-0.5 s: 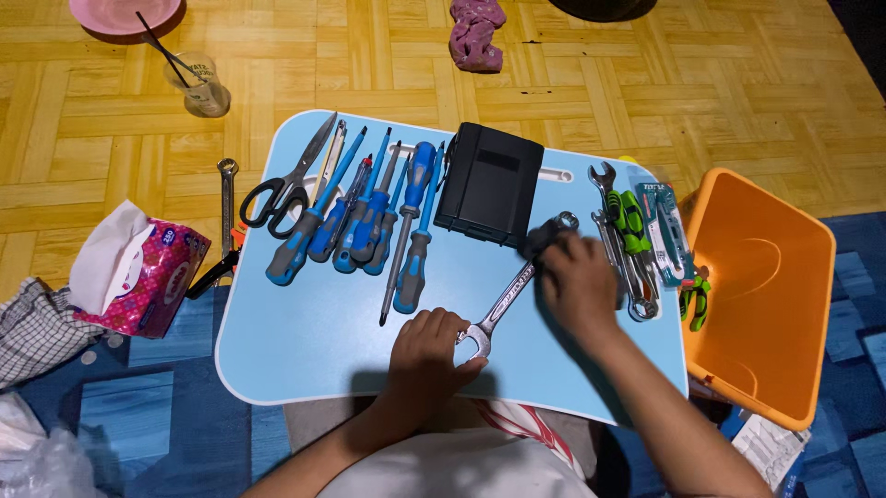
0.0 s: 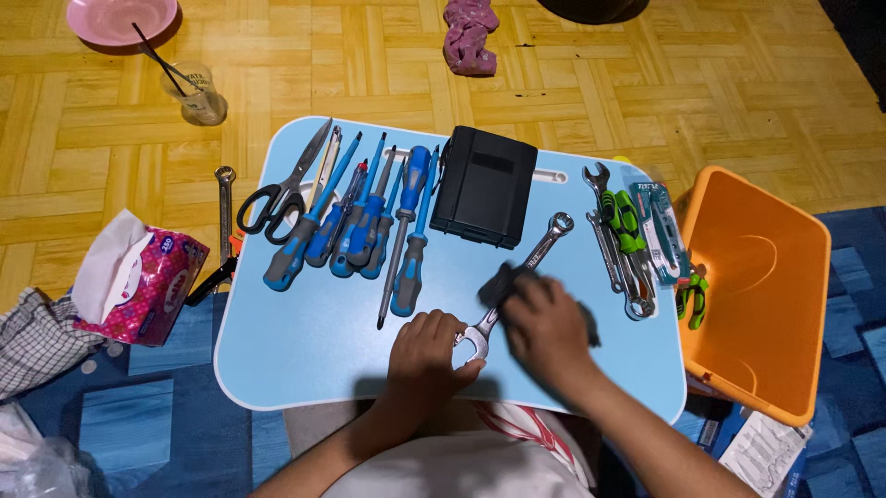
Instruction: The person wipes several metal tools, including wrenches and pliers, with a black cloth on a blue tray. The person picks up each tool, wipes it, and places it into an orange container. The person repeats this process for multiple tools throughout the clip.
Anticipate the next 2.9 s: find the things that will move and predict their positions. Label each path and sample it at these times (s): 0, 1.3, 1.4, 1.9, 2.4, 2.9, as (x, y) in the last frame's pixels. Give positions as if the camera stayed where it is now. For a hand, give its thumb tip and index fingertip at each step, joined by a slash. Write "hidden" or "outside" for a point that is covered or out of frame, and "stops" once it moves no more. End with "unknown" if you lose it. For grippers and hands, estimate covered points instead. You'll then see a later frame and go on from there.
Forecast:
large silver combination wrench: (516, 282) (533, 298) (553, 303) (767, 285) (685, 335) (729, 317)
black cloth: (509, 288) (655, 366) (662, 364) (739, 306) (691, 324) (794, 293)
green-handled long-nose pliers: (630, 241) (630, 241) (630, 241) (630, 241) (624, 245) (590, 278)
left hand: (476, 364)/(460, 333) (527, 375)/(525, 364) (569, 375)/(576, 368) (632, 240)/(660, 224) (615, 231)/(630, 225) (580, 294)/(588, 273)
right hand: (514, 327)/(509, 309) (584, 365)/(575, 315) (602, 376)/(605, 345) (754, 273)/(747, 278) (682, 297)/(676, 305) (831, 270)/(793, 258)

